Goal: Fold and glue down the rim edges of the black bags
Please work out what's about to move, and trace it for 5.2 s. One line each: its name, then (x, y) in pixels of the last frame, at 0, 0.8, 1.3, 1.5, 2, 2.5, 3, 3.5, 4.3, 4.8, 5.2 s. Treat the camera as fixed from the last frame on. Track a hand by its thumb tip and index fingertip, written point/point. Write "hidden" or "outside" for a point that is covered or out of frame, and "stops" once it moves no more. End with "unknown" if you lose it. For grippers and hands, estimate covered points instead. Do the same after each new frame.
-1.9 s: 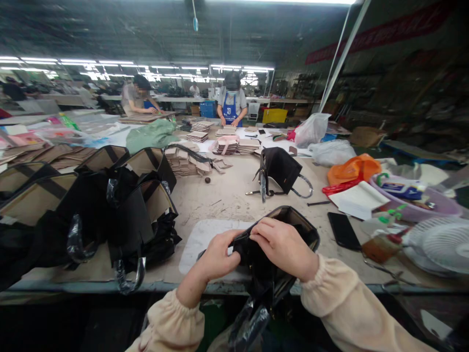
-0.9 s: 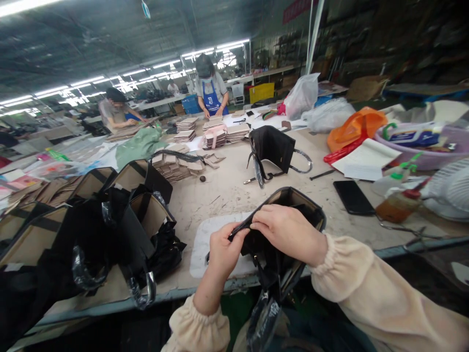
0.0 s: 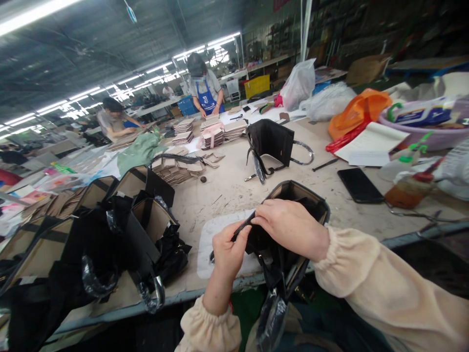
left hand: (248, 229)/(249, 223) (245, 223)/(245, 216) (247, 219)/(248, 223) (244, 220)/(245, 224) (243, 219)/(244, 224) (240, 218)/(242, 225) (243, 219)/(244, 224) (243, 218)/(243, 224) (248, 219)/(245, 224) (247, 220)/(245, 219) (245, 214)/(245, 223)
right hand: (256, 219)/(264, 223) (253, 213)/(261, 218) (254, 213)/(262, 217) (254, 211)/(263, 215) (257, 212)/(266, 215) (258, 218)/(267, 222) (257, 210)/(266, 214) (257, 209)/(265, 213) (258, 205)/(261, 206) stops

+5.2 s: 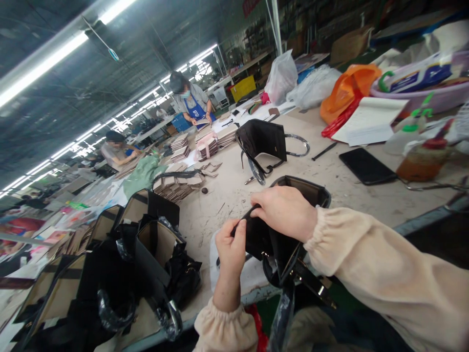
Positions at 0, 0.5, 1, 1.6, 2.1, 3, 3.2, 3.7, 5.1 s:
black handbag with tan interior: (284, 239) (281, 234) (284, 240) (284, 240) (288, 240) (302, 241) (302, 242) (316, 242) (308, 236)
left hand: (244, 222)/(246, 231) (250, 223)/(244, 228) (241, 229)/(243, 225) (245, 226)/(247, 231) (253, 221)/(254, 226) (260, 224)/(258, 234) (259, 224)/(256, 236) (271, 211)/(267, 224) (281, 199)/(275, 209)
right hand: (254, 209)/(260, 210) (256, 206)/(260, 210) (258, 212)/(260, 211) (260, 212)/(262, 213) (265, 212)/(265, 212) (276, 201)/(280, 204) (276, 200)/(281, 204) (297, 203)/(286, 192) (295, 191)/(296, 186)

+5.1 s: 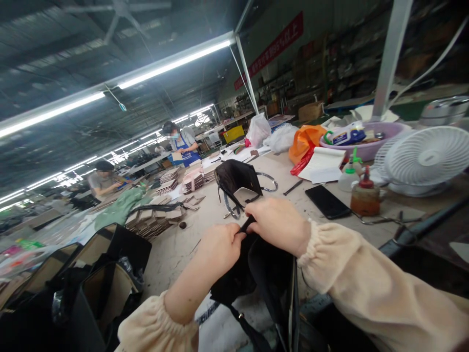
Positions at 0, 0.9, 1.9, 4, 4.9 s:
black handbag with tan interior: (264, 276) (264, 272) (263, 269) (266, 296) (250, 284)
left hand: (241, 234)/(235, 245) (243, 233)/(236, 246) (245, 235)/(237, 248) (216, 238)/(212, 251) (231, 266)/(221, 254)
right hand: (252, 225)/(253, 221) (262, 214)/(268, 219) (262, 209)/(267, 214) (339, 316)/(314, 253) (270, 242)/(262, 227)

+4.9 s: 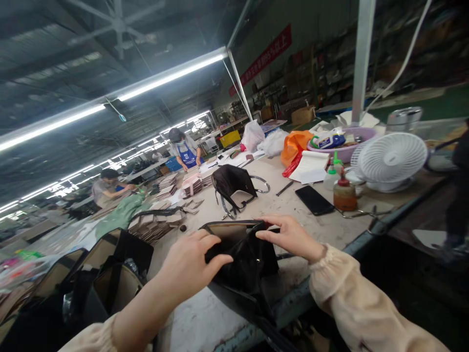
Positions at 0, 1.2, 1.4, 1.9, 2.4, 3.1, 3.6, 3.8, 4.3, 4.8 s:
black handbag with tan interior: (242, 269) (235, 260) (234, 260) (234, 263) (234, 260) stops
left hand: (226, 254)/(218, 247) (229, 231)/(226, 241) (230, 230)/(226, 241) (229, 229)/(224, 241) (231, 226)/(226, 238) (231, 227)/(228, 237) stops
right hand: (258, 234)/(252, 223) (250, 226)/(253, 230) (249, 225)/(254, 232) (258, 219)/(250, 215) (250, 218)/(255, 230) (248, 223)/(249, 226) stops

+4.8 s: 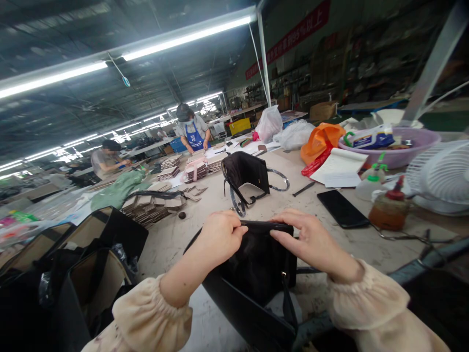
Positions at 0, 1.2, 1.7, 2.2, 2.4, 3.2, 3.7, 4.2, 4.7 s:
black handbag with tan interior: (249, 276) (248, 277) (247, 278) (248, 276) (252, 274) (249, 274) (249, 274) (248, 283) outside
left hand: (246, 227)/(240, 240) (239, 224)/(233, 237) (239, 225)/(234, 235) (239, 236)/(230, 243) (235, 238)/(226, 246) (227, 222)/(221, 230) (227, 220)/(219, 229) (225, 225)/(217, 234) (233, 263)/(225, 271)
right hand: (274, 231)/(270, 228) (259, 225)/(260, 231) (255, 231)/(258, 228) (251, 225)/(255, 231) (254, 222)/(256, 227) (253, 224)/(259, 232) (253, 225)/(258, 234) (243, 233)/(250, 237) (260, 280)/(270, 295)

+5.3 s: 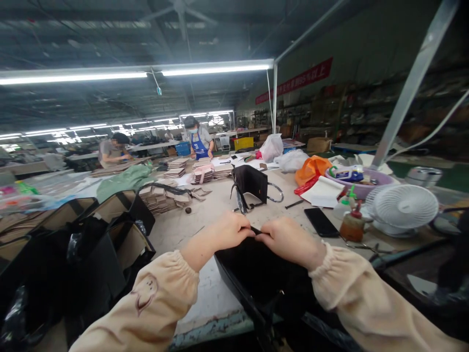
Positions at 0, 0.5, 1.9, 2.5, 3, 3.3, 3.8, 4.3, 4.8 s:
black handbag with tan interior: (265, 280) (267, 269) (264, 268) (267, 265) (272, 266) (272, 269) (268, 271) (263, 274) (253, 272)
left hand: (254, 234)/(249, 236) (253, 228)/(249, 228) (250, 219)/(243, 222) (209, 232)/(212, 229) (207, 298)/(205, 289) (208, 298)/(204, 290) (208, 299)/(205, 290) (193, 264)/(195, 255) (227, 234)/(222, 228)
right hand: (259, 234)/(267, 242) (262, 227)/(273, 236) (253, 229)/(270, 239) (254, 222)/(261, 230) (259, 221)/(263, 225) (255, 223)/(260, 229) unknown

